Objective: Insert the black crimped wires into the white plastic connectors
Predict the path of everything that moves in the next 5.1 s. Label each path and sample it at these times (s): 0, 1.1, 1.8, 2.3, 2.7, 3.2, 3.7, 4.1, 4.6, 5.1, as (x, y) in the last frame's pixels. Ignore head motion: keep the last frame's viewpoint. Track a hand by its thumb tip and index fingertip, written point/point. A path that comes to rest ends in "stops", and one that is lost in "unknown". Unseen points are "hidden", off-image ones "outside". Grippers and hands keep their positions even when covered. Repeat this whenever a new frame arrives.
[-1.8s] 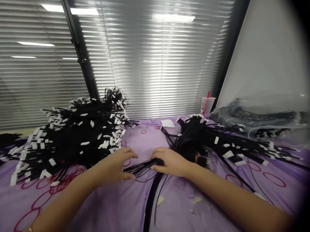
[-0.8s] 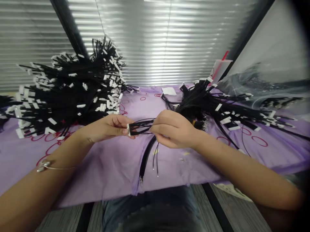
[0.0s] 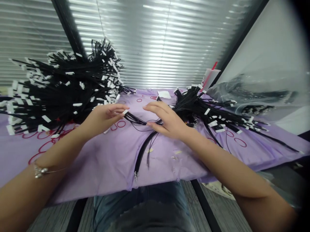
black wire harness with white connector: (138, 121) (136, 119) (139, 118) (146, 120) (145, 122) (139, 124) (142, 126) stops
black crimped wire: hidden hidden (144, 160) (141, 160) (138, 147) (145, 126) (149, 123) (149, 124) (149, 124) (146, 126)
left hand: (127, 116)/(130, 109) (126, 121)/(126, 116) (127, 119)/(128, 114) (131, 125)/(130, 122) (135, 127)/(135, 121) (136, 129)/(137, 122) (137, 130)/(139, 123) stops
right hand: (147, 127)/(142, 110) (148, 122)/(143, 116) (144, 163)/(144, 162) (143, 158)/(142, 159) (141, 148)/(139, 147) (146, 128)/(146, 129) (151, 125)/(150, 126) (152, 125)/(150, 126) (151, 126)/(149, 127) (150, 128)/(147, 129)

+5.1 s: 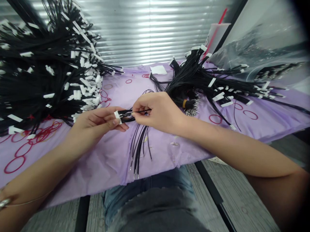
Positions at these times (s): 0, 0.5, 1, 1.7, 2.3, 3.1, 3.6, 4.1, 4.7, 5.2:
black wire harness with white connector: (126, 115) (127, 116) (125, 117) (126, 117) (126, 118) (125, 119) (126, 117) (127, 119) (127, 121) (126, 123)
black crimped wire: (133, 112) (132, 111) (130, 116) (131, 113) (131, 113) (129, 115) (130, 113) (130, 115) (130, 117) (128, 119)
left hand: (121, 121)/(126, 110) (122, 122)/(127, 109) (122, 122)/(127, 109) (122, 122)/(127, 111) (122, 123)/(127, 112) (121, 123)/(127, 112) (122, 118)/(129, 112) stops
right hand: (137, 114)/(135, 116) (135, 111)/(135, 114) (134, 117)/(135, 120) (135, 115)/(137, 118) (133, 115)/(135, 117) (132, 116)/(132, 116) (133, 114)/(133, 116) (130, 114)/(132, 115) (130, 117)/(131, 117) (128, 119)/(128, 119)

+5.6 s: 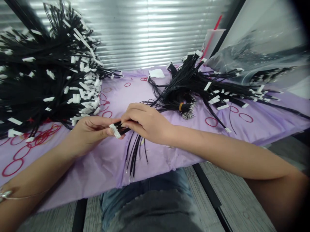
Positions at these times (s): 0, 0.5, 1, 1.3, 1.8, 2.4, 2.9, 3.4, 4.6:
black wire harness with white connector: (122, 128) (124, 126) (124, 130) (123, 131) (124, 128) (124, 129) (119, 114) (126, 106) (124, 116)
black crimped wire: hidden hidden hidden hidden hidden hidden hidden (131, 151) (131, 113)
left hand: (117, 130)/(121, 120) (120, 129)/(124, 119) (120, 134)/(123, 123) (119, 135)/(120, 125) (120, 130)/(121, 121) (120, 131)/(122, 123) (113, 115)/(117, 108) (106, 110)/(105, 107) (115, 116)/(117, 112)
right hand: (122, 122)/(122, 126) (123, 122)/(128, 123) (122, 127)/(125, 129) (121, 128)/(123, 131) (122, 126)/(124, 127) (124, 128)/(125, 129) (127, 122)/(122, 119) (132, 147)/(134, 147) (132, 112)/(128, 114)

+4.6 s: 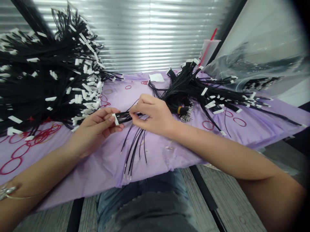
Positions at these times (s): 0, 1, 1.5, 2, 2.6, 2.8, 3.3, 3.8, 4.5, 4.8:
black wire harness with white connector: (125, 117) (123, 121) (121, 114) (128, 105) (129, 105) (128, 108) (123, 115) (123, 116) stops
black crimped wire: (127, 135) (127, 135) (127, 135) (127, 135) (127, 137) (124, 132) (128, 116) (129, 117) stops
left hand: (116, 116)/(118, 113) (120, 120)/(122, 116) (115, 114)/(117, 107) (111, 111)/(109, 110) (109, 113)/(107, 109) (110, 114)/(111, 108) (114, 118)/(112, 112) (115, 119)/(112, 116) stops
right hand: (133, 113)/(129, 115) (127, 119)/(124, 119) (125, 122)/(120, 121) (131, 142)/(126, 135) (129, 135)/(132, 134) (127, 130)/(127, 131) (130, 116)/(129, 117) (132, 117)/(130, 120) stops

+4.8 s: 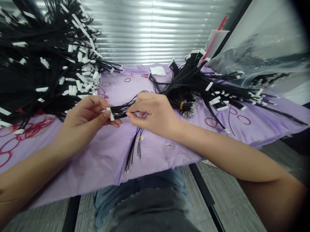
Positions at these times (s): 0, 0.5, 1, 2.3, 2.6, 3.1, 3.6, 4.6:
black wire harness with white connector: (122, 111) (121, 113) (119, 114) (132, 104) (133, 107) stops
left hand: (112, 114)/(110, 110) (114, 115)/(113, 110) (116, 116)/(117, 107) (116, 113)/(118, 106) (118, 116)/(119, 109) stops
right hand: (130, 111)/(129, 116) (127, 113)/(126, 117) (125, 115)/(126, 119) (146, 136)/(142, 134) (149, 136)/(146, 134) (139, 140)/(137, 140) (144, 134)/(143, 136) (146, 143)/(144, 145)

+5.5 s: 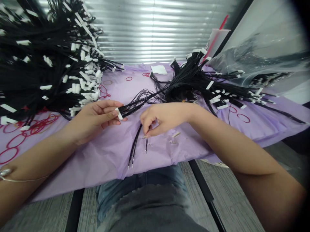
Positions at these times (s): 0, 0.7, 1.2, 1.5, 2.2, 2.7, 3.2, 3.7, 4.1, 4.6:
black wire harness with white connector: (135, 104) (128, 109) (130, 108) (130, 108) (130, 109) (128, 110) (126, 111) (127, 112) (126, 114) (126, 115)
black crimped wire: (147, 140) (135, 109) (135, 113) (134, 113) (133, 112) (132, 113) (128, 117) (131, 116) (132, 118) (131, 121)
right hand: (148, 136)/(146, 138) (136, 111)/(136, 113) (136, 114)/(139, 117) (135, 114)/(140, 119) (136, 112)/(141, 118) (133, 110)/(139, 116) (130, 118)/(125, 117) (131, 111)/(131, 111) (130, 111)/(130, 111) (129, 112)/(128, 114)

